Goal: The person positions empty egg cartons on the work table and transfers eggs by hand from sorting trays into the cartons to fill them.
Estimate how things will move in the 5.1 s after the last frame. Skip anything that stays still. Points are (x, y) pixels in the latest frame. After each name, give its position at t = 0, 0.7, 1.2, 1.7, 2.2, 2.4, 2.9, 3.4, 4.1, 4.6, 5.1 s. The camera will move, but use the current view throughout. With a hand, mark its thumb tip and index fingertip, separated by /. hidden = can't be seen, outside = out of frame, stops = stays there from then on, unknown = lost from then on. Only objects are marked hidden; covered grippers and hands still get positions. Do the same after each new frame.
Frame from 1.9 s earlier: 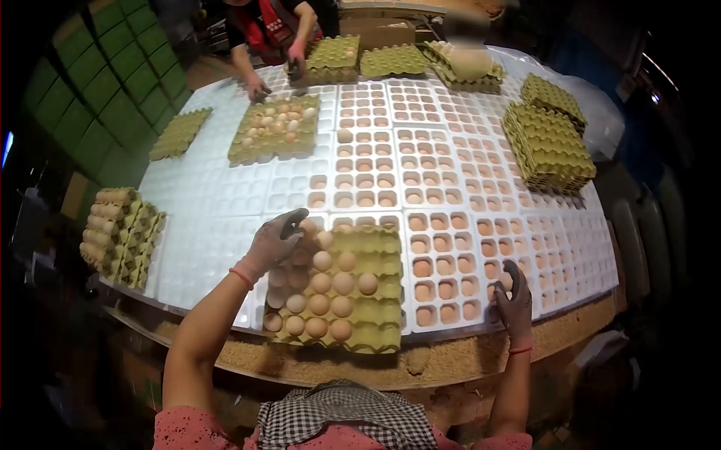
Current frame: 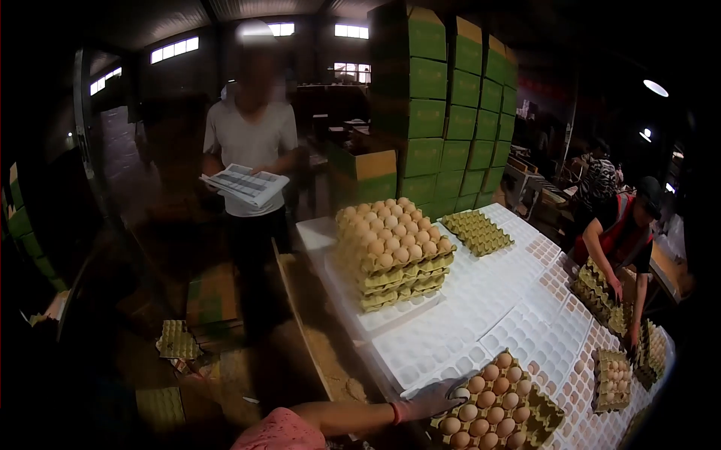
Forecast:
green pulp egg tray: (496, 411) (457, 379) stops
left hand: (461, 390)/(461, 367) (424, 370)/(440, 350) (440, 369)/(453, 360) (440, 386)/(454, 375) (508, 412)/(513, 408) (519, 409)/(522, 405) (481, 345)/(493, 332) (478, 338)/(479, 333) (490, 415)/(507, 405) (505, 439)/(511, 432) (404, 364)/(422, 352)
right hand: (517, 448)/(520, 443) (444, 417)/(458, 399) (453, 400)/(471, 384) (490, 384)/(502, 376) (522, 417)/(529, 411) (517, 432)/(529, 421) (489, 403)/(507, 384) (488, 371)/(497, 364) (512, 422)/(526, 413) (509, 446)/(521, 438) (439, 368)/(443, 358)

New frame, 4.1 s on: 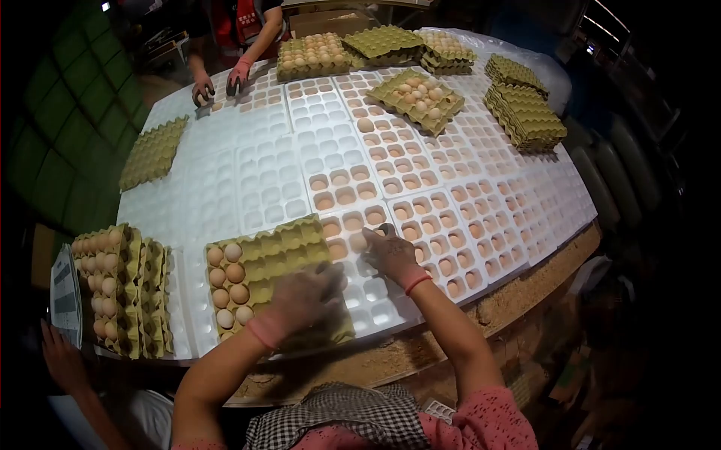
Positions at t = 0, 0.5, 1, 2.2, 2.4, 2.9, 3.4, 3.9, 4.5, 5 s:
white egg: (225, 318) (225, 318) (225, 318) (322, 329) hidden hidden hidden hidden hidden hidden
left hand: (333, 297)/(332, 270) (384, 272)/(379, 260) (228, 357)/(218, 334) (310, 347)/(308, 316) (370, 338)/(372, 322) (343, 314)/(338, 291) (219, 316)/(215, 294) (197, 289)/(191, 283) (233, 227)/(229, 211) (226, 214)/(213, 197)
right hand: (366, 252)/(367, 231) (396, 274)/(395, 258) (245, 321)/(234, 310) (367, 307)/(370, 282) (402, 293)/(402, 278) (388, 276)/(381, 263) (223, 256)/(223, 237) (209, 260)/(209, 241) (263, 189)/(266, 180) (305, 197)/(304, 182)

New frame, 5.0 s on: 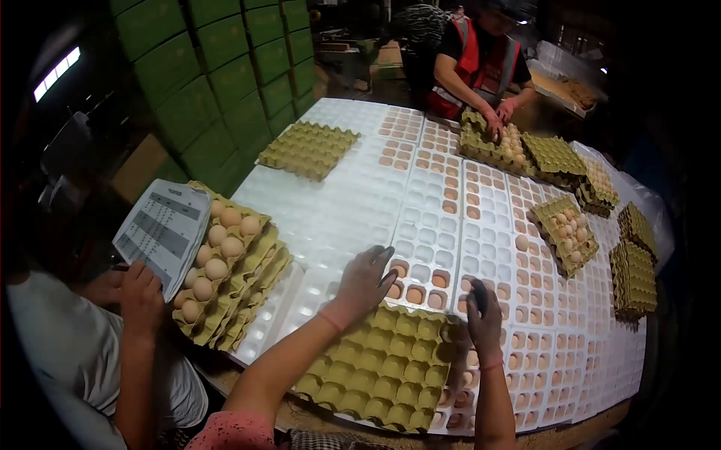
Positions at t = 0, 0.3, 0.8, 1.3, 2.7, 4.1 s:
green pulp egg tray: (381, 366) (397, 361) (468, 388) (472, 381) (472, 381) hidden
green pulp egg tray: (220, 259) (220, 259) (220, 259) (212, 272) (199, 254) (484, 370)
left hand: (389, 277)/(384, 253) (343, 359)/(328, 334) (262, 384)/(252, 363) (178, 337)/(174, 324) (142, 223)/(130, 215) (443, 359)/(444, 336)
right hand: (469, 302)/(474, 288) (452, 388)/(466, 373) (521, 358)/(532, 335) (224, 273)/(229, 260) (215, 289)/(232, 262) (524, 394)/(531, 380)

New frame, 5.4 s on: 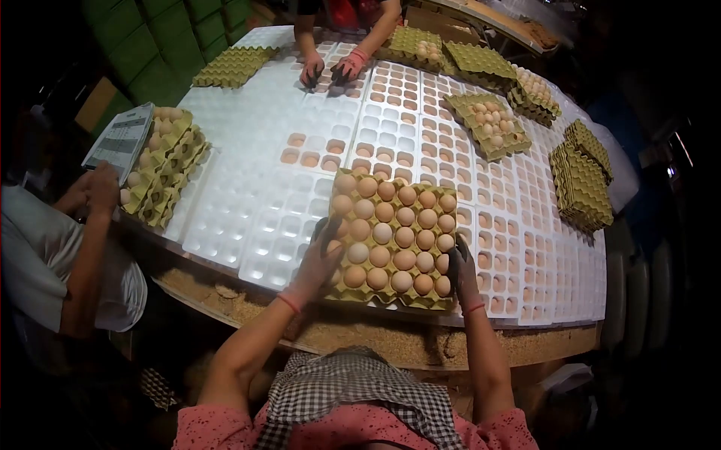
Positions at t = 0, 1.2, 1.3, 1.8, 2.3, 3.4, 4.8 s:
brown egg: (355, 276) (265, 229) (229, 215) hidden hidden hidden hidden
white egg: (401, 281) (343, 248) (313, 237) hidden hidden hidden hidden
left hand: (342, 250)/(335, 214) (273, 247)/(269, 216) (245, 232)/(240, 205) (276, 196)/(281, 181) (332, 215)/(349, 199) (280, 178)/(276, 160) (356, 242)/(366, 212)
right hand: (455, 250)/(460, 234) (348, 261)/(355, 245) (316, 250)/(327, 236) (293, 202)/(297, 194) (363, 227)/(364, 209) (307, 177)/(307, 167) (409, 211)/(416, 201)

